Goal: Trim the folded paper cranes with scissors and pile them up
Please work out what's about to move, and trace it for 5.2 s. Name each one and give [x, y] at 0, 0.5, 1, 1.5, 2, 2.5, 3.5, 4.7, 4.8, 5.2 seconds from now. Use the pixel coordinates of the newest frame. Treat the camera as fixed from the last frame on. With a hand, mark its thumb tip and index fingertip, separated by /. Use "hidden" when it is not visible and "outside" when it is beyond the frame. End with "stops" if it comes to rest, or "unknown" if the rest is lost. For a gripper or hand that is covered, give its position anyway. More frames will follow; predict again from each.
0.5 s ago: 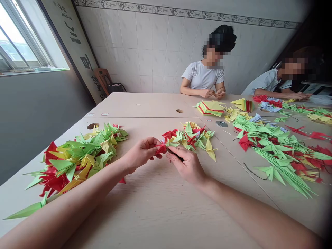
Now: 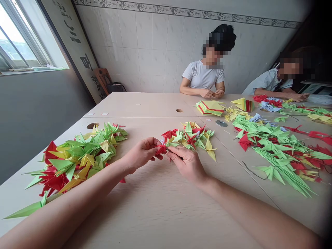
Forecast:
small black scissors: [175, 154] [177, 157] [180, 153] [179, 154] [175, 153] [176, 154] [172, 150] [198, 137] [195, 141] [184, 151]
red paper crane: [161, 149] [163, 150] [166, 149] [167, 148] [162, 147] [163, 147] [162, 146] [173, 156] stops
left hand: [165, 146]/[162, 150] [163, 153]/[167, 155] [168, 153]/[170, 151] [167, 151]/[168, 151] [165, 150]/[165, 149] [165, 150]/[165, 150] [166, 148]/[165, 148] [106, 148]/[112, 147] [109, 147]/[112, 147] [126, 131]/[129, 126]
right hand: [170, 153]/[164, 154] [168, 155]/[166, 151] [170, 151]/[167, 149] [169, 153]/[170, 152] [170, 154]/[166, 148] [171, 152]/[165, 148] [171, 154]/[163, 149] [189, 134]/[188, 132] [185, 137]/[184, 136] [175, 150]/[173, 147]

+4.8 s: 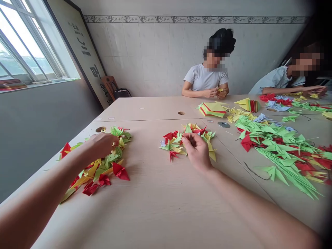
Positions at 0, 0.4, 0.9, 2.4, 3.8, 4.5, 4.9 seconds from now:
small black scissors: [192, 141] [182, 151] [173, 156] [171, 159] [172, 158] [174, 159] [192, 142]
small yellow paper crane: hidden [127, 129] [156, 148] [160, 156] [160, 149] [162, 156] [181, 137]
left hand: [115, 148]/[118, 147] [129, 133]/[132, 129] [158, 151]/[159, 146] [164, 157]/[162, 154] [161, 151]/[160, 151] [162, 153]/[165, 150] [162, 158]/[165, 150]
right hand: [183, 138]/[183, 137] [174, 150]/[172, 147] [165, 157]/[165, 159] [166, 159]/[164, 157] [165, 159]/[165, 156] [167, 158]/[164, 154] [182, 139]/[183, 134]

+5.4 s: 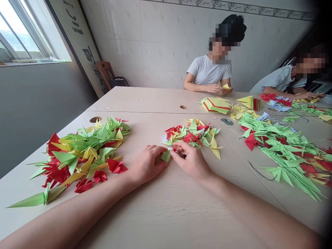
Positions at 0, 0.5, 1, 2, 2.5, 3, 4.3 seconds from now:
small black scissors: [180, 153] [181, 156] [185, 148] [186, 165] [187, 163] [186, 162] [185, 156]
green paper crane: [166, 156] [166, 152] [167, 156] [170, 165] stops
small white paper scrap: hidden [168, 145] [171, 149] [169, 155] [167, 149] [168, 150] hidden
left hand: [167, 163]/[170, 153] [167, 159]/[167, 152] [166, 163]/[170, 159] [168, 157]/[174, 155] [165, 147]/[167, 149] [169, 151]/[168, 150] [143, 114]/[141, 112]
right hand: [172, 153]/[171, 147] [171, 155]/[170, 144] [175, 145]/[175, 145] [171, 151]/[170, 150] [176, 142]/[173, 147] [174, 146]/[173, 150] [172, 147]/[170, 147]

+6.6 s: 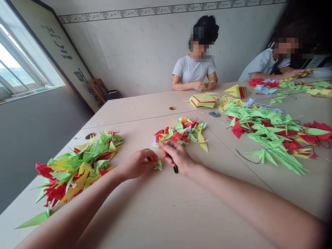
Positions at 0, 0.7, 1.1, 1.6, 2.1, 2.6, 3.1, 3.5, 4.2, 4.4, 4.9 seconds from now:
small black scissors: [174, 163] [165, 155] [168, 154] [167, 153] [166, 153] [165, 154] [165, 156] [165, 159] [162, 156] [162, 156] [162, 159]
green paper crane: [158, 165] [154, 150] [156, 149] [156, 151] [155, 151] [155, 150] [155, 151] [153, 157] [153, 152] stops
left hand: [155, 163]/[158, 164] [149, 150]/[151, 150] [151, 152]/[154, 149] [151, 152]/[155, 154] [150, 151]/[155, 158] [153, 157]/[154, 154] [152, 154]/[156, 158] [155, 158]/[156, 150] [153, 154]/[154, 156] stops
right hand: [162, 143]/[162, 149] [156, 156]/[156, 158] [158, 149]/[158, 156] [158, 149]/[162, 158] [157, 150]/[158, 158] [155, 153]/[157, 158] [156, 156]/[159, 160] [157, 159]/[155, 156] [155, 158]/[155, 154] [157, 158]/[153, 152] [157, 161]/[153, 155]

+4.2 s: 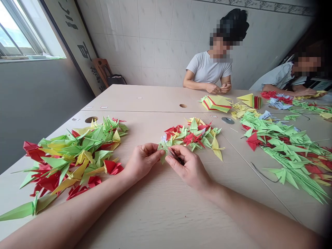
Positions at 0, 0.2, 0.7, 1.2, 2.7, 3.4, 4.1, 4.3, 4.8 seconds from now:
small black scissors: [177, 157] [177, 157] [176, 160] [175, 159] [176, 159] [175, 158] [180, 158] [179, 160] [194, 146]
green paper crane: [164, 150] [164, 150] [163, 151] [164, 151] [163, 147] [163, 147] [165, 154] [165, 154] [175, 147]
left hand: [166, 153]/[165, 155] [165, 152]/[164, 154] [167, 155]/[166, 156] [167, 156]/[166, 157] [162, 148]/[162, 149] [161, 148]/[162, 148] [171, 159]/[170, 149] [171, 159]/[170, 147] [167, 166]/[172, 156]
right hand: [169, 158]/[168, 153] [170, 159]/[167, 150] [170, 161]/[166, 154] [171, 159]/[167, 156] [168, 160]/[166, 155] [167, 161]/[165, 156] [170, 158]/[168, 148] [170, 159]/[167, 152] [183, 141]/[182, 137]

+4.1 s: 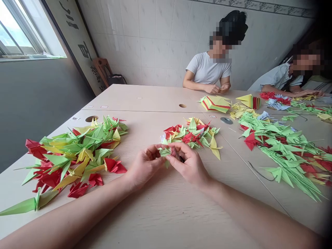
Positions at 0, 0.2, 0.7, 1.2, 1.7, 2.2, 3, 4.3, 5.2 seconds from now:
small black scissors: [178, 156] [178, 158] [192, 145] [171, 163] [171, 166] [170, 167] [181, 150] [172, 158] [177, 152]
green paper crane: [164, 152] [164, 152] [174, 145] hidden hidden hidden hidden hidden hidden
yellow paper crane: hidden hidden hidden hidden hidden [118, 122] [159, 143] [159, 155] [155, 140]
left hand: [170, 157]/[169, 147] [170, 157]/[169, 146] [166, 164]/[171, 154] [121, 139]/[125, 137] [118, 129]/[121, 125] [117, 123]/[120, 122] [159, 142]/[160, 143] [159, 150]/[157, 152] [157, 137]/[156, 140]
right hand: [169, 156]/[167, 147] [169, 157]/[166, 150] [182, 140]/[181, 136] [170, 160]/[165, 162] [168, 165]/[164, 167] [165, 167]/[163, 168] [173, 151]/[170, 147] [166, 158]/[157, 151] [170, 150]/[167, 143]

